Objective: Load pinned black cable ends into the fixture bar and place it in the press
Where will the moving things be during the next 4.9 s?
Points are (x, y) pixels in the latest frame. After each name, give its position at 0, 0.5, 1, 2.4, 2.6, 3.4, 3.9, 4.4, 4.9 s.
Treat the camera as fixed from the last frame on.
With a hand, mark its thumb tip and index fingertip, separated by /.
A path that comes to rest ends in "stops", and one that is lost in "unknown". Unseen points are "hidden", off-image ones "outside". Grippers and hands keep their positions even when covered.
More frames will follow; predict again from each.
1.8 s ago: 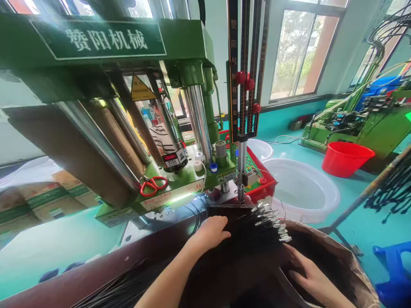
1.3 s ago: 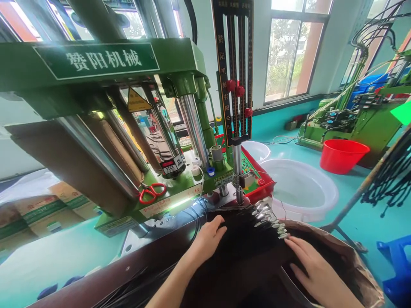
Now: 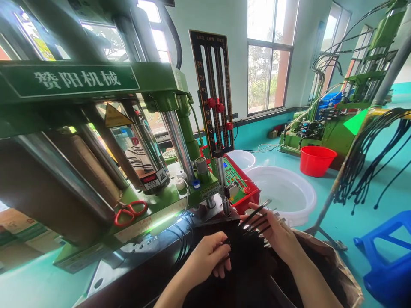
bunch of black cables with metal pins: (245, 222) (265, 239) (267, 242) (236, 290) (236, 298) (224, 279) (193, 285) (203, 286) (221, 276)
slotted metal fixture bar: (213, 222) (213, 222) (213, 222) (213, 222) (213, 222) (213, 222) (211, 219) (215, 230) (220, 245)
left hand: (229, 244)/(226, 252) (224, 240)/(223, 238) (222, 241)/(221, 244) outside/(251, 303) (236, 303)/outside (225, 265)/(232, 276) (199, 272)/(203, 278) (213, 273)/(211, 283) (232, 269)/(229, 277)
right hand: (268, 209)/(251, 204) (271, 228)/(263, 237) (270, 230)/(263, 236) (229, 305)/(220, 307) (226, 266)/(210, 258) (208, 258)/(199, 250) (230, 219)/(227, 220) unknown

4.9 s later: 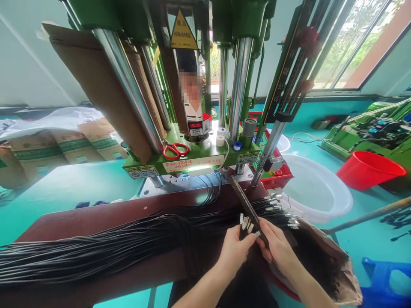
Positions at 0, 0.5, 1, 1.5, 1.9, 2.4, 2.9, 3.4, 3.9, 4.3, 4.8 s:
bunch of black cables with metal pins: (246, 231) (244, 228) (243, 226) (243, 227) (241, 228) (240, 226) (238, 225) (236, 231) (239, 229) (236, 235) (236, 235)
slotted metal fixture bar: (247, 208) (248, 206) (249, 207) (247, 207) (244, 209) (248, 209) (245, 210) (249, 210) (244, 215) (246, 215) (243, 217)
right hand: (259, 220)/(250, 219) (259, 225)/(252, 217) (262, 223)/(254, 213) (261, 224)/(253, 214) (257, 229)/(251, 216) (262, 226)/(254, 215) (260, 229)/(252, 216) (262, 226)/(255, 216) (261, 231)/(251, 221) stops

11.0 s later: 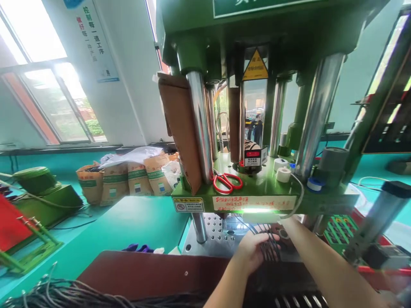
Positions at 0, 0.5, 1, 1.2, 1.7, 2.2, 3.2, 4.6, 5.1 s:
bunch of black cables with metal pins: hidden hidden outside outside outside outside outside (271, 248) (271, 246)
slotted metal fixture bar: hidden hidden hidden (250, 224) (260, 228) (272, 253) (270, 257) hidden hidden
bunch of black cables with molded ends: (270, 245) (267, 242) (274, 256) (262, 252) outside (133, 233) (167, 222) stops
left hand: (270, 236)/(273, 229) (262, 230)/(270, 226) (271, 237)/(279, 244) (271, 255)/(278, 265) (206, 299)/outside (113, 224)/(113, 225) outside (270, 235)/(275, 238) (267, 229)/(272, 232)

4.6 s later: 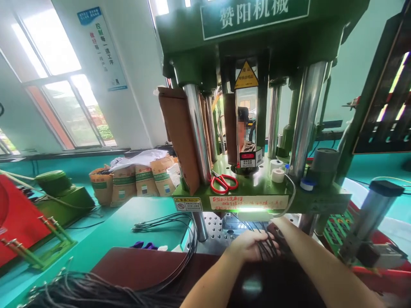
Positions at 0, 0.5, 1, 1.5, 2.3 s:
bunch of black cables with metal pins: (266, 246) (267, 244) (261, 239) (258, 241) (257, 247)
left hand: (268, 235)/(272, 237) (265, 229)/(270, 232) (245, 221)/(243, 219) (234, 221)/(235, 218) (237, 219)/(237, 214)

